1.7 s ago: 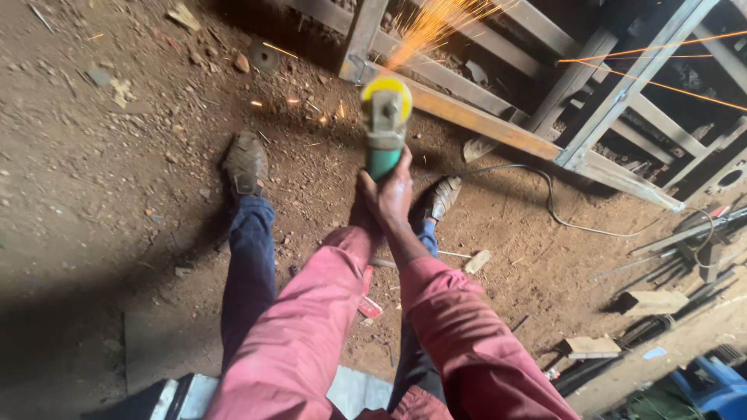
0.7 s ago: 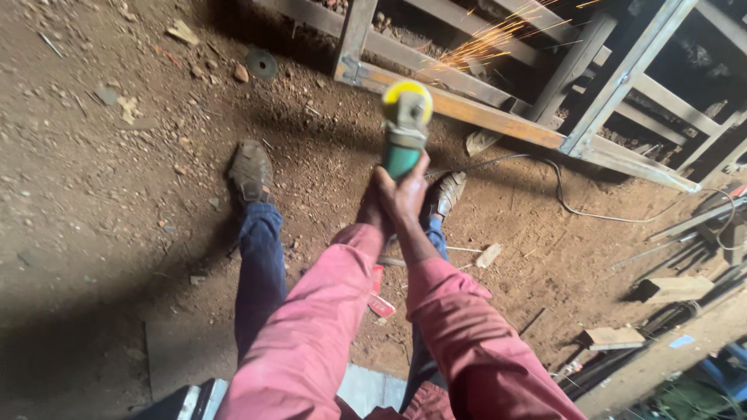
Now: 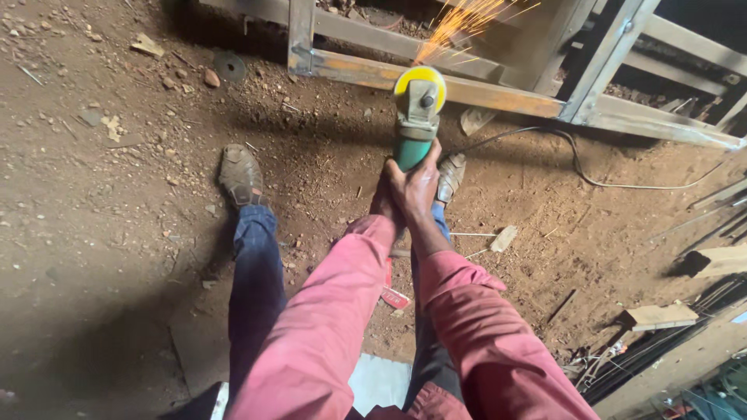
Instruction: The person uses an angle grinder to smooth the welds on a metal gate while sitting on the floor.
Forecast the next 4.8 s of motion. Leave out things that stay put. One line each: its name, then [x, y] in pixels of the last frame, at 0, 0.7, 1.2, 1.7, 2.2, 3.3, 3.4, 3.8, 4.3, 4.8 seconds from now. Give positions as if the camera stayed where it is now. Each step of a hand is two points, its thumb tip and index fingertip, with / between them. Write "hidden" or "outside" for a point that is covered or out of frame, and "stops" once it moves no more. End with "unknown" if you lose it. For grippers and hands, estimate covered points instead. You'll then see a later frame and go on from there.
green angle grinder with yellow disc: [416, 128] [476, 135] [374, 128] [521, 161] [442, 148] [508, 158] [505, 161] [508, 159] [520, 164] [515, 155]
left hand: [380, 161]/[407, 157] [430, 167]/[448, 167] [357, 168]/[385, 158] [478, 181]/[490, 180] [426, 187]/[446, 179] [472, 190]/[491, 190] [473, 190]/[492, 190] [468, 186]/[484, 187] [472, 185]/[485, 186] [466, 180]/[482, 181]
right hand: [385, 159]/[429, 131] [452, 164]/[484, 143] [365, 177]/[415, 134] [494, 187]/[543, 170] [442, 195]/[493, 155] [487, 195]/[550, 173] [484, 195]/[546, 174] [480, 194]/[541, 171] [488, 190]/[544, 174] [484, 182]/[540, 165]

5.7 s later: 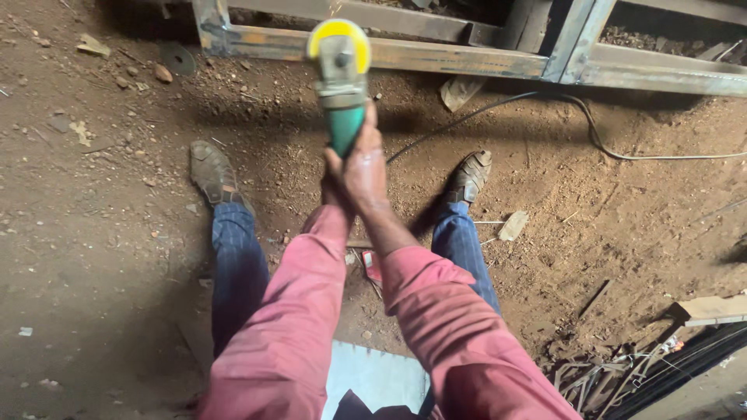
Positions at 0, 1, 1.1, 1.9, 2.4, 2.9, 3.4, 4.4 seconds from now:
green angle grinder with yellow disc: [343, 99] [463, 121] [436, 117] [465, 126] [428, 124] [371, 119] [421, 129] [479, 145]
left hand: [328, 150]/[354, 138] [407, 155]/[429, 157] [392, 159]/[416, 157] [427, 169]/[435, 166] [394, 169]/[412, 165] [356, 165]/[383, 156] [370, 166]/[394, 163] [434, 187]/[451, 183]
right hand: [328, 150]/[377, 99] [426, 156]/[482, 127] [403, 160]/[454, 123] [432, 168]/[490, 135] [402, 169]/[459, 130] [360, 170]/[407, 124] [378, 170]/[430, 136] [452, 185]/[507, 152]

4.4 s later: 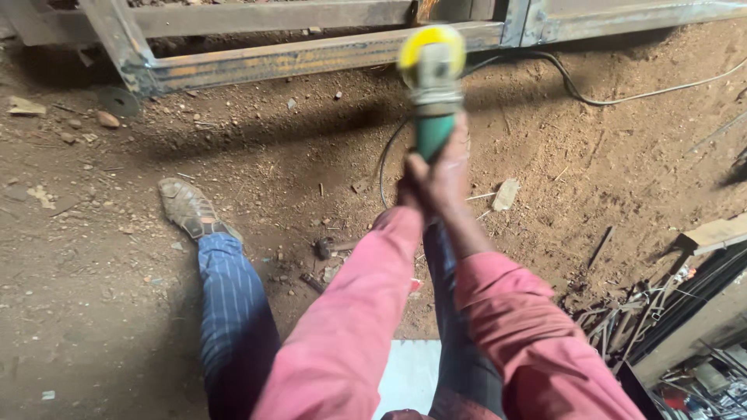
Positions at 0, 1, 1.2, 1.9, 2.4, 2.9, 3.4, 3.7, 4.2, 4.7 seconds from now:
green angle grinder with yellow disc: [434, 105] [620, 219] [607, 248] [616, 234] [518, 151] [501, 57] [530, 51] [481, 150] [473, 180] [515, 222]
left hand: [400, 160]/[419, 154] [562, 262]/[555, 221] [550, 292]/[559, 243] [530, 307]/[546, 250] [436, 254]/[421, 228] [422, 284]/[420, 267] [424, 267]/[416, 248] [406, 262]/[399, 229] [462, 285]/[435, 241] [486, 301]/[484, 262]
right hand: [409, 153]/[456, 105] [592, 220]/[629, 222] [601, 243]/[611, 243] [622, 235]/[632, 218] [500, 159]/[532, 140] [481, 73]/[516, 52] [503, 70]/[541, 31] [458, 172]/[492, 131] [464, 206]/[496, 174] [542, 260]/[535, 210]

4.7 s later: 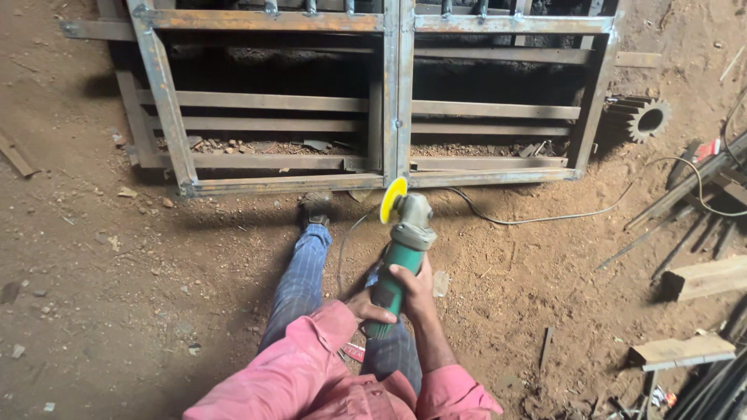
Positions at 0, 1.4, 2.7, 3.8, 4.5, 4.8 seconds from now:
green angle grinder with yellow disc: [400, 257] [279, 287] [620, 52] [691, 112] [708, 152] outside
left hand: [390, 319]/[398, 296] [339, 356]/[348, 303] [613, 182]/[605, 135] [711, 205]/[698, 171] outside/[741, 184] outside
right hand: [392, 267]/[402, 243] [495, 404]/[505, 406] outside outside outside outside

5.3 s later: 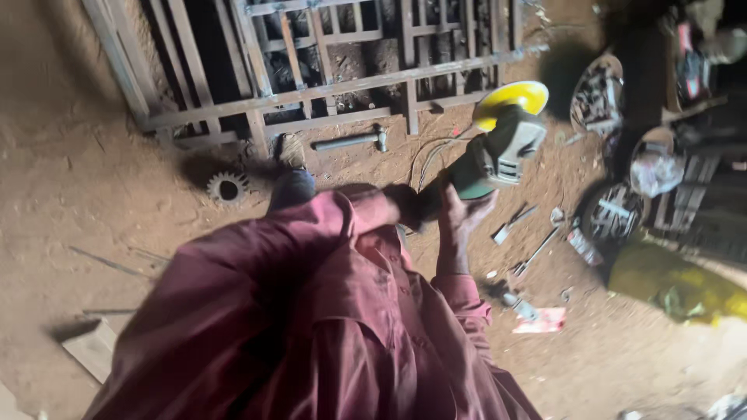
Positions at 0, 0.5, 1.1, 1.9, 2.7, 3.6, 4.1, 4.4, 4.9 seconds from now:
green angle grinder with yellow disc: [481, 163] [363, 147] [349, 136] [355, 138] [351, 145] [345, 142] [352, 148] [358, 144] [362, 125]
left hand: [422, 226]/[423, 202] [390, 202]/[367, 184] [346, 171]/[363, 159] [376, 180]/[379, 161] [338, 177]/[357, 165] [344, 180]/[364, 163] [346, 176]/[368, 163] [352, 176]/[373, 164] [363, 155]/[370, 150]
right hand: [444, 175]/[481, 162] [349, 162]/[370, 147] [344, 155]/[364, 132] [349, 158]/[369, 140] [339, 163]/[362, 143] [340, 163]/[361, 142] [344, 165]/[366, 144] [346, 161]/[369, 140] [356, 148]/[378, 125]

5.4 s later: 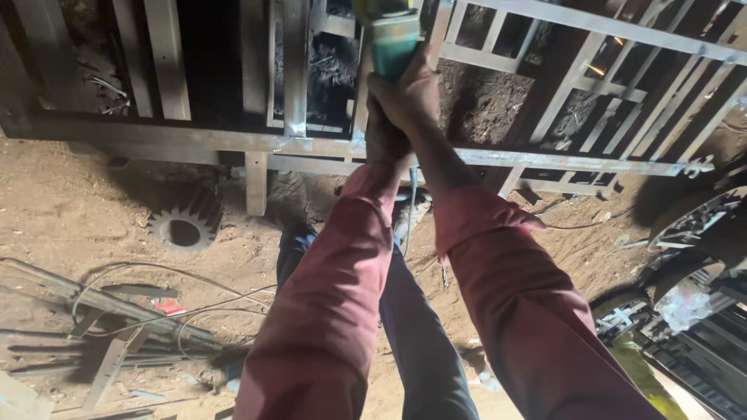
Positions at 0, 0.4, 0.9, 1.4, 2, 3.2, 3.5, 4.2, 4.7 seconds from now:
green angle grinder with yellow disc: [392, 41] [394, 45] [402, 51] [410, 39] [404, 30] [413, 298] [380, 280] [345, 259] [357, 229]
left hand: [403, 112]/[400, 81] [372, 104]/[402, 84] [376, 104]/[405, 88] [433, 121]/[429, 87] [425, 125]/[426, 96] [398, 364]/[395, 319] [351, 331]/[335, 300] [239, 367]/[231, 338] [219, 351]/[210, 334]
right hand: [374, 78]/[412, 49] [376, 89]/[417, 61] [381, 88]/[425, 67] [389, 75]/[432, 47] [388, 78]/[430, 52] [419, 338]/[399, 299] [342, 308]/[374, 291] [342, 275]/[357, 246] [337, 234]/[363, 223]

